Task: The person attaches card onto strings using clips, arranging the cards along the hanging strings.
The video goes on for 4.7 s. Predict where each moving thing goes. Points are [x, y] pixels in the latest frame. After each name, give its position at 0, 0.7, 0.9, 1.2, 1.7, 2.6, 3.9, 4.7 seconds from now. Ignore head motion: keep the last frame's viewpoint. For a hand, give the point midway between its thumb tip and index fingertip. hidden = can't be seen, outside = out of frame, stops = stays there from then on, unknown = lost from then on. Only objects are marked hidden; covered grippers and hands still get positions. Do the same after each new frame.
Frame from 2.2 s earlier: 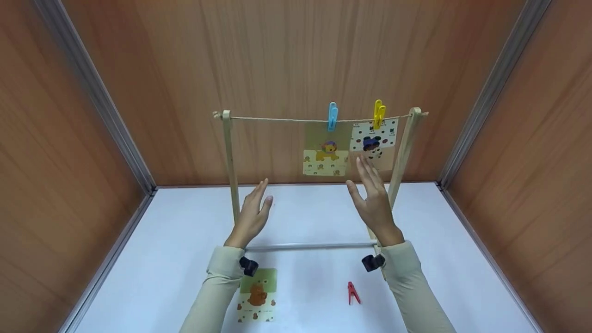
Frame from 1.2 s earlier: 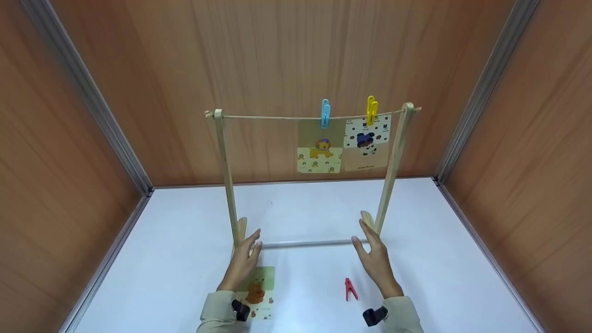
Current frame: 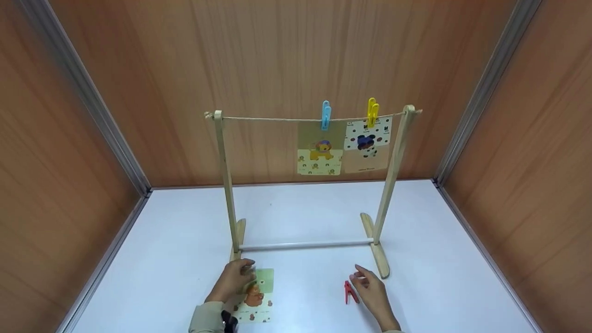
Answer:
right hand: [348, 271] [345, 284] [344, 288] [342, 290] [342, 294] [342, 297] [344, 292] [345, 289]

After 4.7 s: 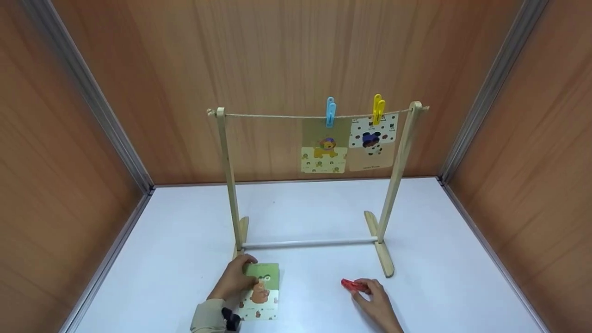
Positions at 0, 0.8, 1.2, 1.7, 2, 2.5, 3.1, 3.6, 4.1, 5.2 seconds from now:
green card with orange bear: [259, 291] [258, 285] [258, 283] [260, 281] [261, 277] [262, 268] [261, 252] [263, 237] [263, 227] [268, 197]
red clothespin: [352, 286] [354, 285] [356, 286] [355, 287] [353, 286] [351, 279] [344, 264] [335, 250] [330, 239] [321, 196]
left hand: [253, 273] [245, 261] [243, 258] [245, 257] [246, 255] [246, 247] [245, 232] [245, 218] [244, 208] [249, 178]
right hand: [348, 288] [353, 283] [354, 280] [353, 280] [352, 279] [349, 274] [342, 259] [333, 245] [327, 233] [318, 191]

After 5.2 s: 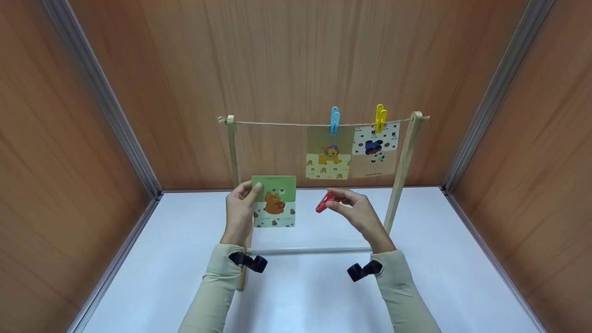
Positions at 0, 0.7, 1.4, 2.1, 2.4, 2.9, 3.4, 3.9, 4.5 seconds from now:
green card with orange bear: [274, 202] [278, 187] [279, 172] [279, 161] [279, 157] stops
red clothespin: [325, 202] [313, 172] [305, 146] [299, 128] [295, 122] [291, 116] [291, 115] [288, 118] [286, 122]
left hand: [255, 183] [258, 168] [259, 152] [258, 141] [259, 136] stops
right hand: [322, 197] [313, 167] [306, 140] [300, 122] [296, 116] [292, 109] [291, 106] [288, 108] [283, 111]

